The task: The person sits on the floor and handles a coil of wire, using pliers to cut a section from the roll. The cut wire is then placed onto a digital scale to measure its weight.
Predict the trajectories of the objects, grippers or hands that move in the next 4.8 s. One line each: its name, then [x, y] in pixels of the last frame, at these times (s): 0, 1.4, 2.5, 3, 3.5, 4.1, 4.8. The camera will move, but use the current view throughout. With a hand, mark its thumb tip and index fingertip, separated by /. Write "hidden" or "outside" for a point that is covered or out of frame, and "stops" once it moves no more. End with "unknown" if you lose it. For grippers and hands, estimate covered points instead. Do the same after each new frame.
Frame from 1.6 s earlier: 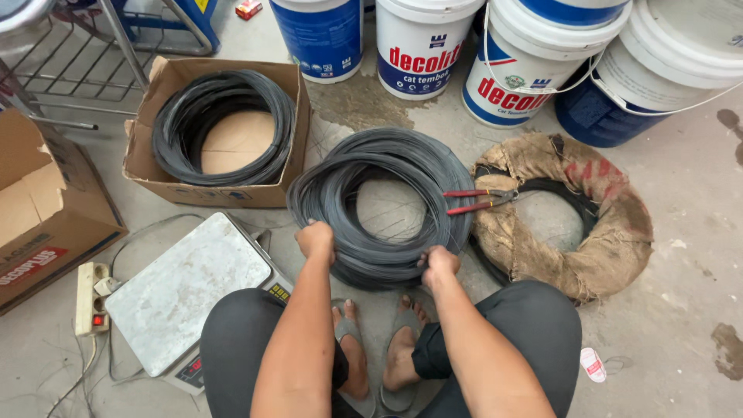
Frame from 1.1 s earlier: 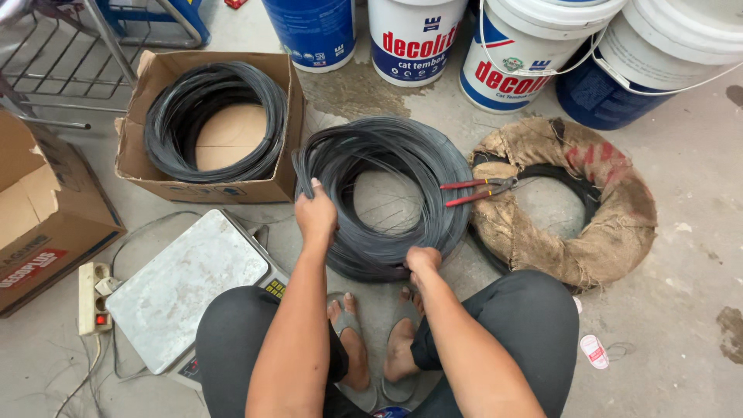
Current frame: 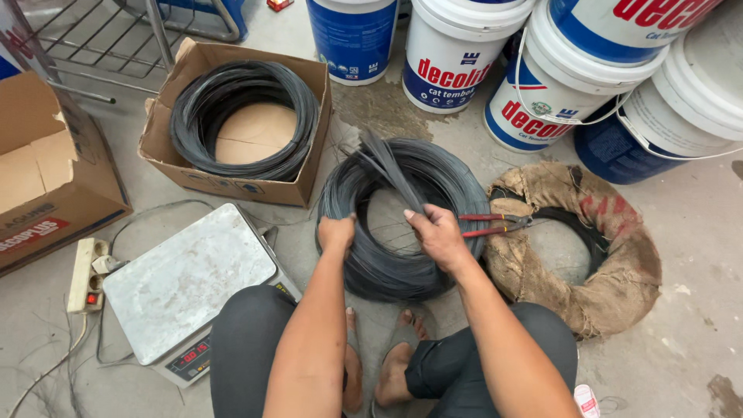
small bundle of dark wire loops: [389, 192] [383, 193] [388, 223] [378, 226] [377, 221] hidden hidden
left hand: [352, 216]/[328, 219] [354, 165]/[362, 175] [330, 232]/[316, 243] [319, 227]/[306, 236] [325, 214]/[304, 219] [390, 239]/[358, 217] [408, 233]/[402, 240]
right hand: [409, 212]/[414, 225] [380, 230]/[395, 228] [354, 297]/[364, 288] [388, 304]/[384, 279] [419, 271]/[432, 254] [433, 275]/[440, 277] [461, 234]/[474, 232]

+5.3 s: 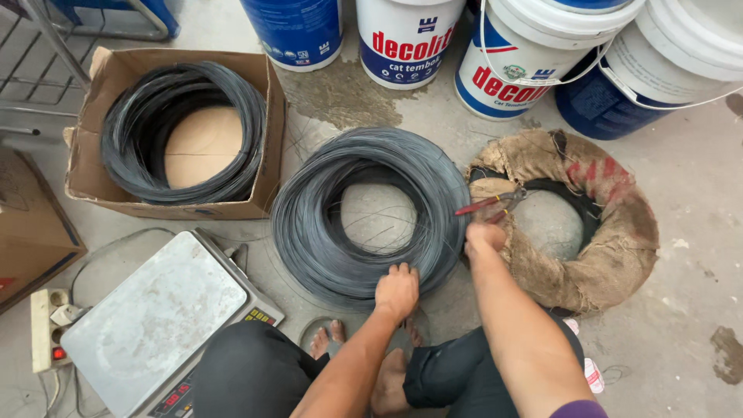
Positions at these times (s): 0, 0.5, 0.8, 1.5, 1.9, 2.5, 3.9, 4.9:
small bundle of dark wire loops: hidden hidden hidden [416, 201] [412, 203] [376, 186] [451, 184] [357, 209]
left hand: [414, 279]/[411, 279] [419, 277]/[418, 277] [415, 292]/[414, 276] [433, 249]/[437, 256] [438, 220]/[439, 228] [431, 225]/[420, 202] [446, 291]/[449, 174] [405, 222]/[399, 222]
right hand: [464, 226]/[466, 232] [429, 217]/[450, 217] [436, 224]/[449, 219] [449, 171]/[449, 177] [449, 174]/[449, 182] [487, 161]/[472, 176] [471, 249]/[490, 257] [424, 184]/[401, 178]

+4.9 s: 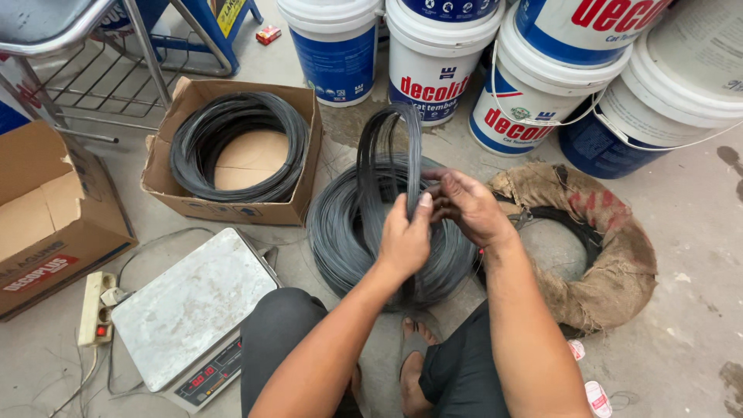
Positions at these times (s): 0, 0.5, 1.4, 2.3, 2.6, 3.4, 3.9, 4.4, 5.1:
small bundle of dark wire loops: [392, 192] [383, 164] [389, 171] [379, 184] [384, 186] [378, 186] [381, 183] [390, 184] [385, 189]
left hand: [431, 195]/[424, 203] [413, 169]/[407, 185] [428, 149]/[423, 163] [397, 158]/[398, 178] [399, 162]/[402, 184] [402, 165]/[403, 185] [402, 154]/[404, 176] [420, 167]/[417, 183] [431, 187]/[416, 174]
right hand: [445, 174]/[426, 174] [370, 289]/[365, 256] [423, 211]/[428, 233] [436, 245]/[444, 240] [436, 253]/[452, 255] [445, 257]/[455, 257] [446, 222]/[445, 223] [452, 190]/[460, 182] [427, 143]/[433, 128]

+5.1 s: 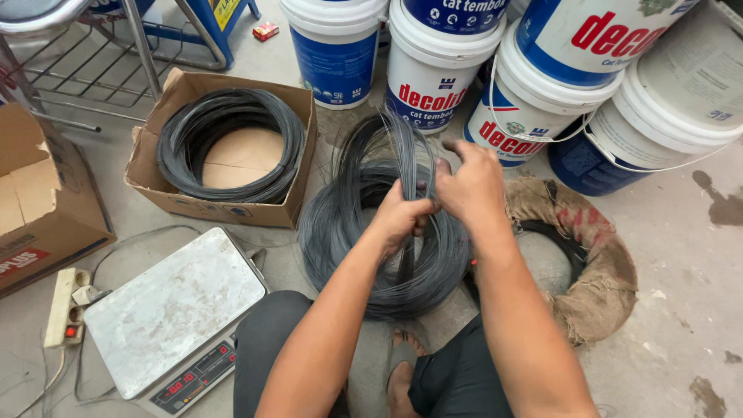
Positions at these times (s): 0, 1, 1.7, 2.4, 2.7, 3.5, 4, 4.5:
small bundle of dark wire loops: [392, 203] [402, 207] [397, 187] [397, 190] [397, 211] [424, 219] [423, 237] [422, 240]
left hand: [440, 204]/[424, 190] [471, 223]/[440, 203] [436, 228]/[426, 220] [417, 198]/[416, 216] [400, 167]/[411, 195] [475, 295]/[460, 242] [456, 283]/[445, 269] [459, 280]/[442, 265]
right hand: [437, 160]/[443, 145] [424, 191]/[427, 183] [409, 146]/[421, 150] [411, 138]/[404, 151] [426, 271]/[406, 218] [429, 232]/[438, 221] [424, 212]/[426, 196] [457, 200]/[456, 200]

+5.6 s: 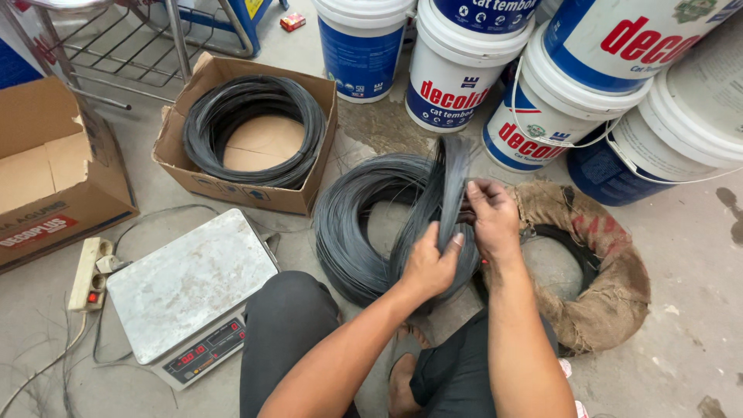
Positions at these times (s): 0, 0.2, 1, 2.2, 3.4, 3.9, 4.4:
small bundle of dark wire loops: [435, 221] [437, 202] [437, 189] [422, 142] [444, 117] [451, 124] [457, 130]
red-handled cutting pliers: [517, 239] [517, 239] [517, 239] [517, 239] [510, 246] [486, 219] [410, 256]
left hand: [461, 236]/[449, 236] [450, 204]/[442, 218] [459, 178]/[442, 193] [409, 158]/[413, 190] [425, 151]/[431, 181] [420, 152]/[424, 181] [423, 158]/[429, 186]
right hand: [471, 185]/[468, 185] [459, 219]/[444, 190] [377, 257]/[385, 260] [403, 264]/[403, 242] [503, 235]/[507, 238] [457, 235]/[463, 225] [388, 239]/[389, 234]

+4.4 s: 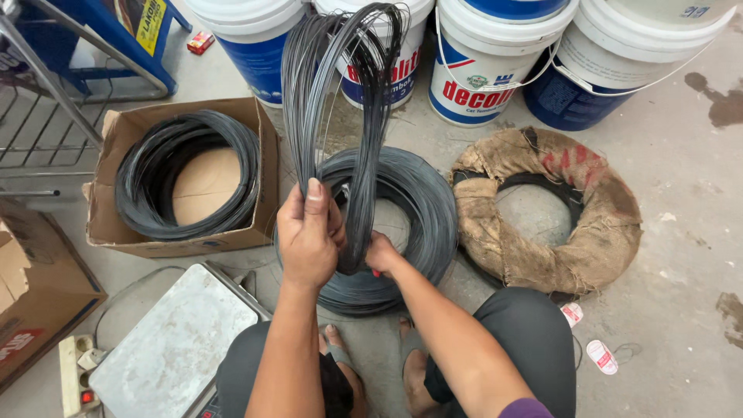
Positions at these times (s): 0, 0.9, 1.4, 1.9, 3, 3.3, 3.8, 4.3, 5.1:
small bundle of dark wire loops: [339, 139] [330, 176] [329, 197] [334, 207] [337, 208] [366, 205] [368, 235] [364, 222] [356, 236]
red-handled cutting pliers: [376, 258] [387, 228] [383, 244] [414, 252] [419, 181] [409, 136] [390, 155] [356, 177] [345, 218]
left hand: [311, 183]/[330, 210] [312, 219]/[326, 247] [313, 229]/[323, 256] [317, 228]/[327, 255] [327, 235]/[336, 261] [361, 263]/[365, 284] [399, 288]/[404, 294] [338, 173]/[355, 178] [360, 175]/[357, 191]
right hand: [353, 244]/[353, 238] [383, 251]/[378, 242] [395, 268]/[390, 270] [415, 274]/[422, 269] [410, 215]/[442, 166] [385, 130]/[393, 136] [390, 152]/[380, 146] [363, 211]/[359, 189] [346, 258]/[345, 224]

